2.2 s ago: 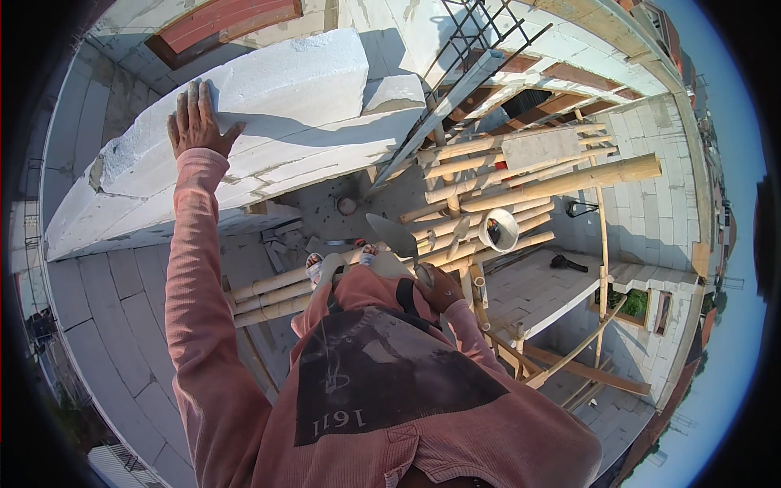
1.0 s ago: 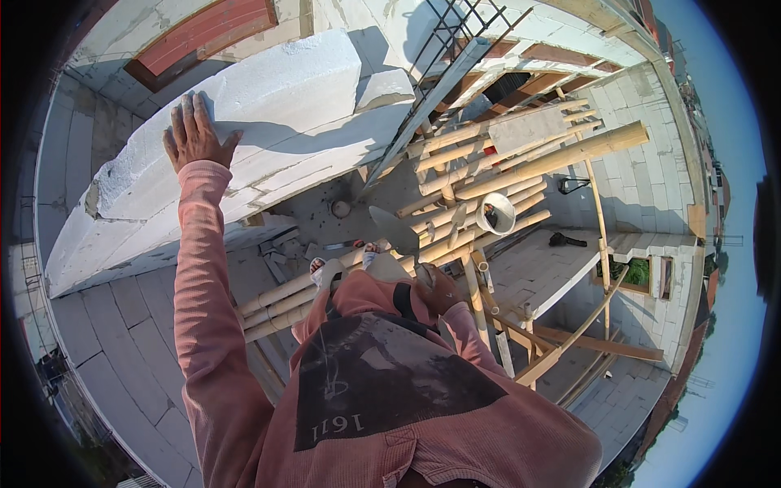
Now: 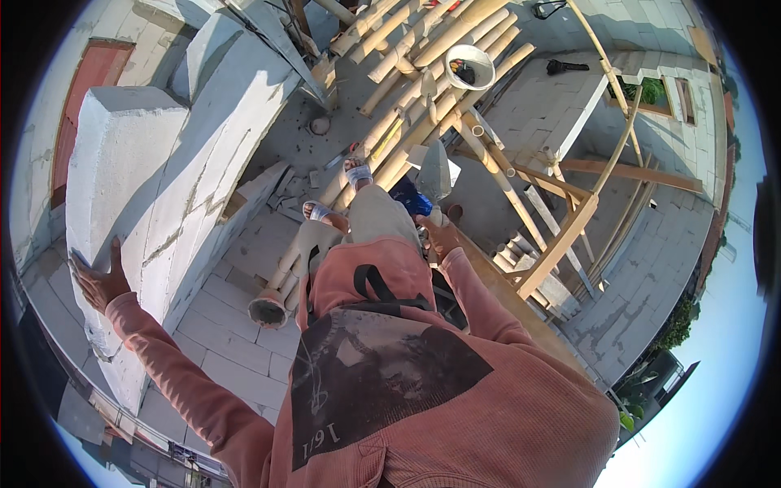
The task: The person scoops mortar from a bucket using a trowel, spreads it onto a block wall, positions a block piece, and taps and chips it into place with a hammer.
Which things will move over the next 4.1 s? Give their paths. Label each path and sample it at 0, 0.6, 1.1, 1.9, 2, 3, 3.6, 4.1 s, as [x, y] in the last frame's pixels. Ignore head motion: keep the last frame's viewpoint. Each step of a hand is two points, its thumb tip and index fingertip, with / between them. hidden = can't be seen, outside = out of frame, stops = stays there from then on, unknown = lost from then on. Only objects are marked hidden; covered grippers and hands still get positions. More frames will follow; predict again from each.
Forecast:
mortar trowel: [436, 177] [426, 168] [362, 180] [266, 311] [271, 307] [270, 330] [272, 255] [380, 218]
left hand: [112, 240]/[71, 250] [121, 238]/[75, 252] [170, 332]/[155, 344] [320, 283]/[326, 297] [319, 282]/[325, 297] [330, 299]/[324, 314] [287, 288]/[269, 287] [381, 159]/[403, 134]
right hand: [416, 221]/[421, 221] [428, 204]/[434, 204] [374, 189]/[373, 170] [268, 305]/[268, 300] [274, 304]/[275, 299] [276, 311]/[280, 313] [305, 248]/[294, 245] [406, 231]/[395, 221]

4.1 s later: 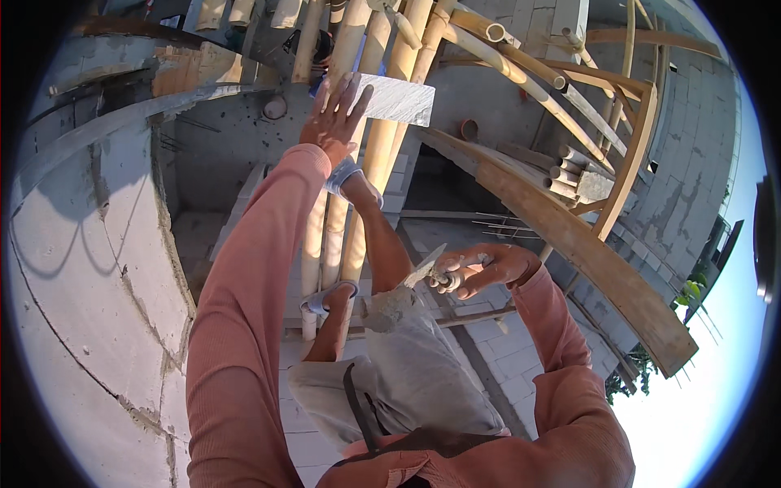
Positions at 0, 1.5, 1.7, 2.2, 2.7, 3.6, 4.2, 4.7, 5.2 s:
mortar trowel: [405, 290] hidden hidden hidden hidden hidden outside [269, 421] [311, 373]
small white block piece: [394, 99] [332, 447] [357, 455] [351, 458] [331, 462] [317, 456] [293, 483] [362, 431] [405, 381]
left hand: [353, 145]/[370, 86] [329, 464]/[336, 439] [353, 474]/[360, 449] [347, 477]/[354, 452] [331, 482]/[340, 454] [312, 479]/[319, 454] outside/[302, 476] [386, 448]/[370, 430] [421, 401]/[405, 384]

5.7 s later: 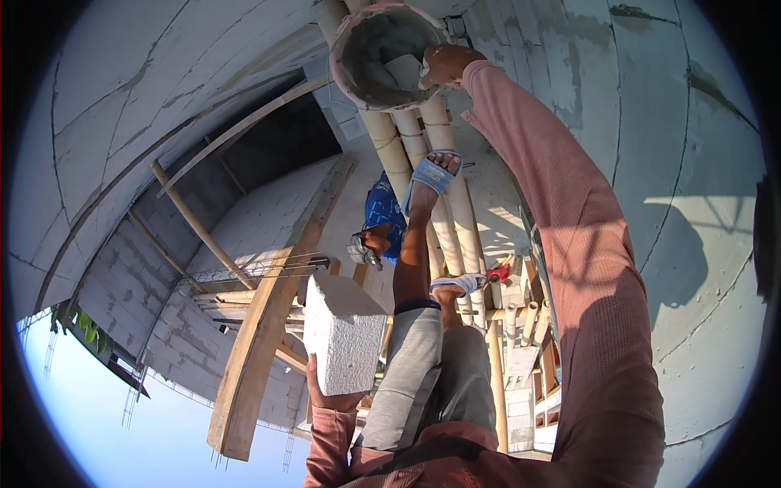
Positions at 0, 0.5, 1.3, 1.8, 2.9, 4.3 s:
mortar trowel: [406, 72] [376, 89] [556, 432] [579, 450] outside [422, 213]
small white block piece: [344, 334] [333, 327] [356, 370] [497, 441] [520, 421] [298, 398]
left hand: [308, 357]/[339, 337] [294, 349]/[327, 331] [332, 382]/[356, 365] [500, 456]/[499, 435] [513, 454]/[505, 424] [266, 414]/[295, 391]
right hand: [427, 81]/[433, 63] [432, 118]/[429, 90] [499, 460]/[515, 447] [552, 458]/[559, 439] outside [421, 245]/[424, 241]

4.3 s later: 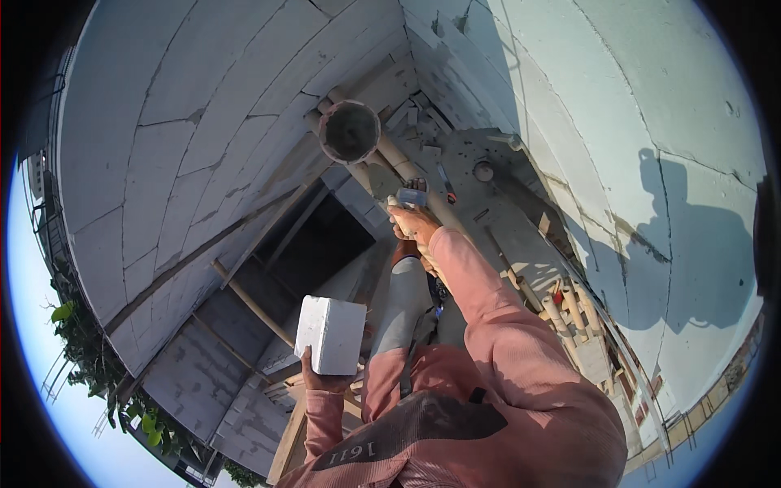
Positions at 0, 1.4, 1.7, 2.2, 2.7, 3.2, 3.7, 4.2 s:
small white block piece: [331, 334] [586, 366] [617, 446] [655, 468] [686, 445] [689, 430] [688, 428] [686, 421]
left hand: [304, 347]/[329, 331] [650, 332]/[615, 264] [615, 463]/[665, 405] unknown
right hand: [389, 208]/[394, 210] [603, 387]/[614, 341] [613, 459]/[648, 416] [599, 463]/[610, 449] [544, 427]/[546, 407] [548, 411]/[549, 389] [554, 405]/[559, 379] [608, 399]/[609, 373]

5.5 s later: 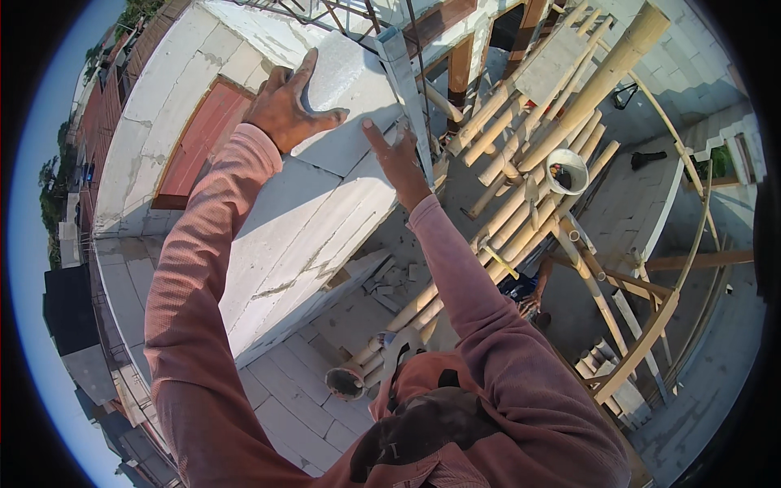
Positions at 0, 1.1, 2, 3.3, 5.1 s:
small white block piece: [348, 104] [317, 123] [311, 131] [340, 102] hidden
left hand: [339, 119]/[311, 55] [316, 147]/[290, 72] [322, 145]/[279, 84] [320, 147]/[285, 82] [326, 181]/[315, 126]
right hand: [361, 129]/[392, 124] [337, 151]/[382, 142] [334, 156]/[378, 149] [362, 133]/[376, 127] [485, 278]/[490, 279]

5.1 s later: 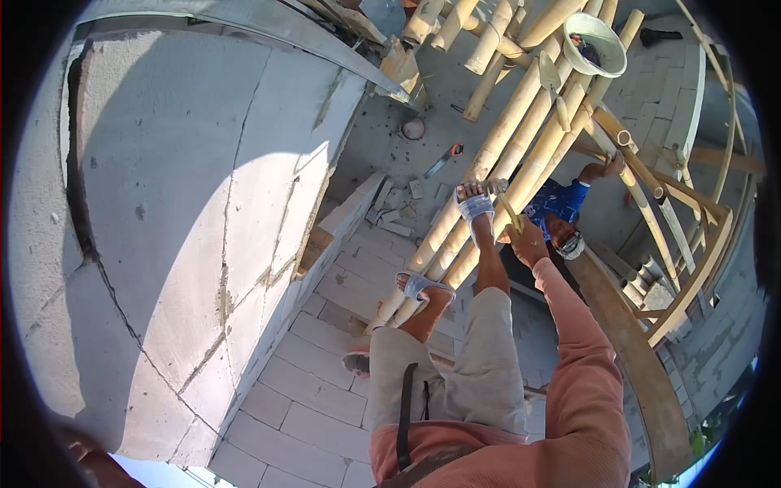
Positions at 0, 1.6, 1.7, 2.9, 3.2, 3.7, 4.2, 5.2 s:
yellow-handled claw hammer: [506, 207] hidden hidden [287, 183] [268, 186] [294, 196] [264, 218] [327, 290]

